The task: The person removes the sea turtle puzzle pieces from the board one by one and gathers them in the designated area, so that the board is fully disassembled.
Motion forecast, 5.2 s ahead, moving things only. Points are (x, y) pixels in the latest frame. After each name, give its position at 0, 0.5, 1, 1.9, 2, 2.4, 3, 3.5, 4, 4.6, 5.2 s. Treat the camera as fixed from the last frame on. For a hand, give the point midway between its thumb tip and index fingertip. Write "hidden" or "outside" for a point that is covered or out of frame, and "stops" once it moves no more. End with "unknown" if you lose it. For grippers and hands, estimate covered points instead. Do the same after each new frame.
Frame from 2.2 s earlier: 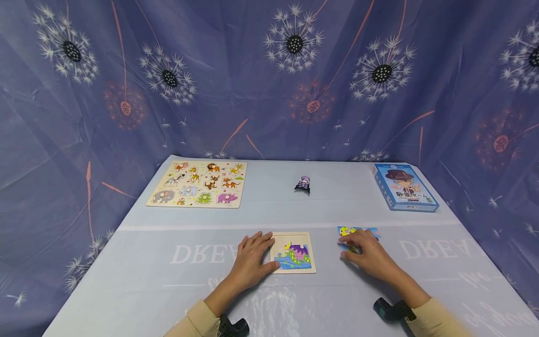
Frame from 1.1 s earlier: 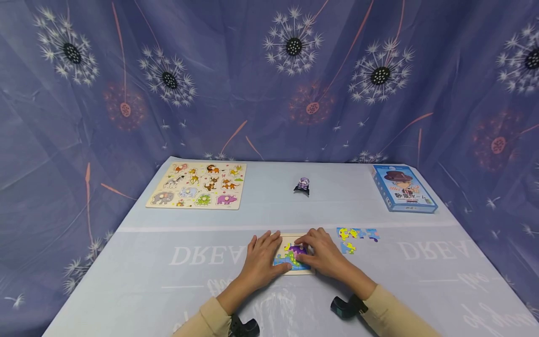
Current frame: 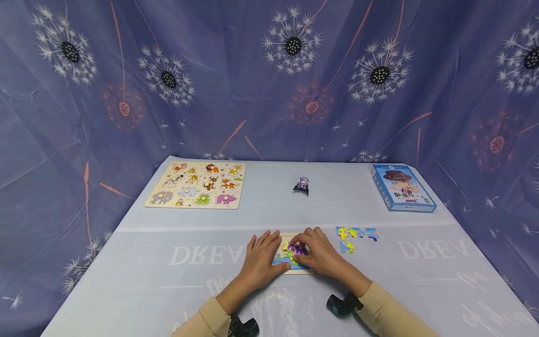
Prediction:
yellow, green and purple puzzle piece: (291, 250) (291, 251) (291, 249) (348, 245) (354, 246) (362, 248) stops
right hand: (293, 255) (292, 255) (295, 253) (354, 247) (360, 249) (369, 250) (369, 251) (341, 250) (307, 254) stops

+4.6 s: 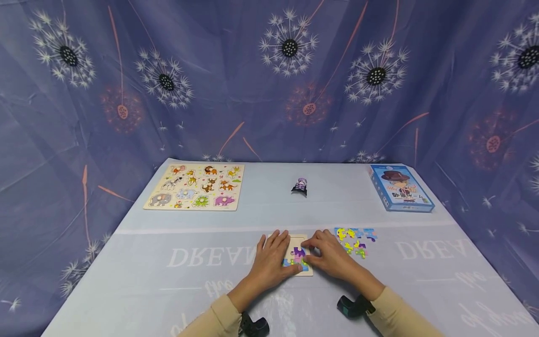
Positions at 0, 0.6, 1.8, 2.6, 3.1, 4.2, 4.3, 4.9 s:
purple and pink puzzle piece: (300, 253) (299, 252) (299, 251) (299, 252) (301, 250) (377, 248) stops
right hand: (303, 256) (303, 255) (302, 255) (301, 256) (305, 253) (382, 253) stops

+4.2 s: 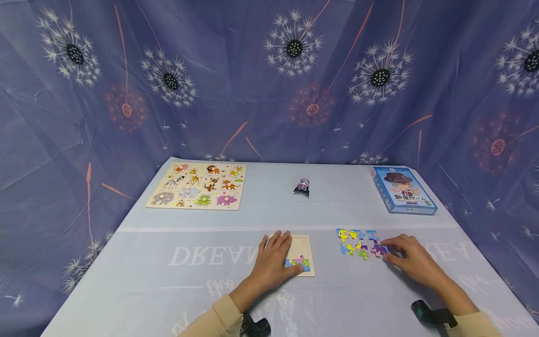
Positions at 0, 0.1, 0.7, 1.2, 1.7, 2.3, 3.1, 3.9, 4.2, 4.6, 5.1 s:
right hand: (384, 255) (384, 254) (383, 255) (360, 253) (305, 265) (282, 269) stops

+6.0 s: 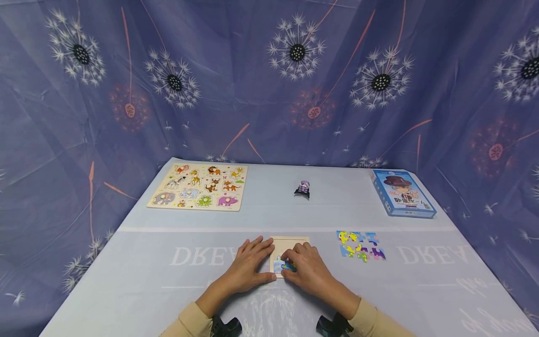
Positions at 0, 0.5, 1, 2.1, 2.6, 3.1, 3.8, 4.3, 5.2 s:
blue corner puzzle piece: (280, 266) (280, 266) (279, 266) (338, 264) (352, 267) stops
right hand: (282, 270) (283, 271) (283, 271) (343, 268) (357, 272) (356, 272) (311, 273) (295, 272) (295, 273)

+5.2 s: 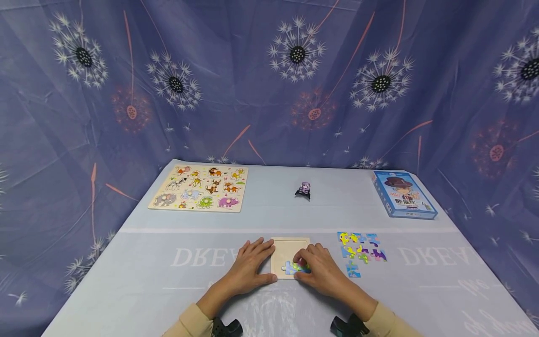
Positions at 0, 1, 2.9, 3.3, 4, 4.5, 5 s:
blue and green edge puzzle piece: (291, 268) (291, 267) (369, 271) stops
right hand: (296, 274) (295, 271) (377, 276) (372, 275) (317, 272) (308, 271) (306, 269)

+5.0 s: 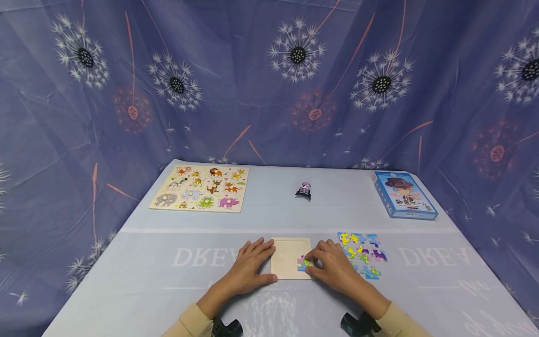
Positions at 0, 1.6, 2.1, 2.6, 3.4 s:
pink, green and blue corner puzzle piece: (303, 265) (329, 263) (378, 265) (386, 271) hidden
right hand: (307, 269) (335, 267) (381, 273) (393, 276) unknown

